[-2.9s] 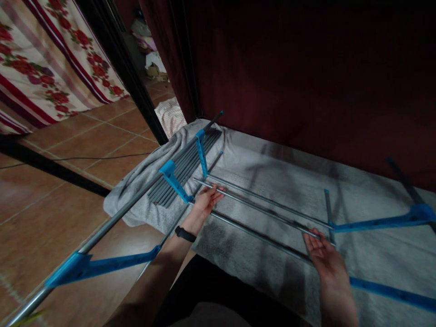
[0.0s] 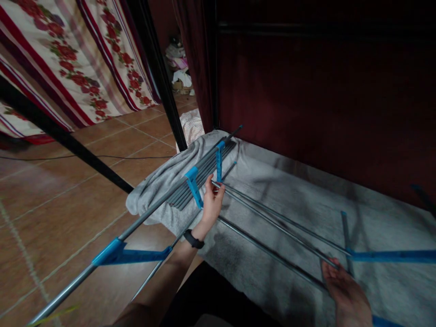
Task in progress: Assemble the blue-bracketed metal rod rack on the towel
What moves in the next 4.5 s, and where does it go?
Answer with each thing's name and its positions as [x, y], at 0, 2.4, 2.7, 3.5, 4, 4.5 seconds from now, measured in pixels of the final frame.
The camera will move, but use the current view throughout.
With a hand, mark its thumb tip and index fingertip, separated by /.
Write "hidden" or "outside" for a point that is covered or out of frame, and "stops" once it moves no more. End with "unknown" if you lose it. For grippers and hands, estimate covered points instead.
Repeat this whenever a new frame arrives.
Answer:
silver metal rod: [270, 222] [282, 219] [261, 217] [265, 225] [261, 220] [267, 222]
left hand: [225, 187]/[214, 176] [224, 192]/[228, 187] [224, 196]/[227, 190] [229, 197]/[231, 193] stops
right hand: [337, 272]/[341, 267] [400, 285]/[398, 281] [337, 277]/[346, 275] [342, 297]/[347, 288] [323, 306]/[325, 298] [342, 293]/[344, 287]

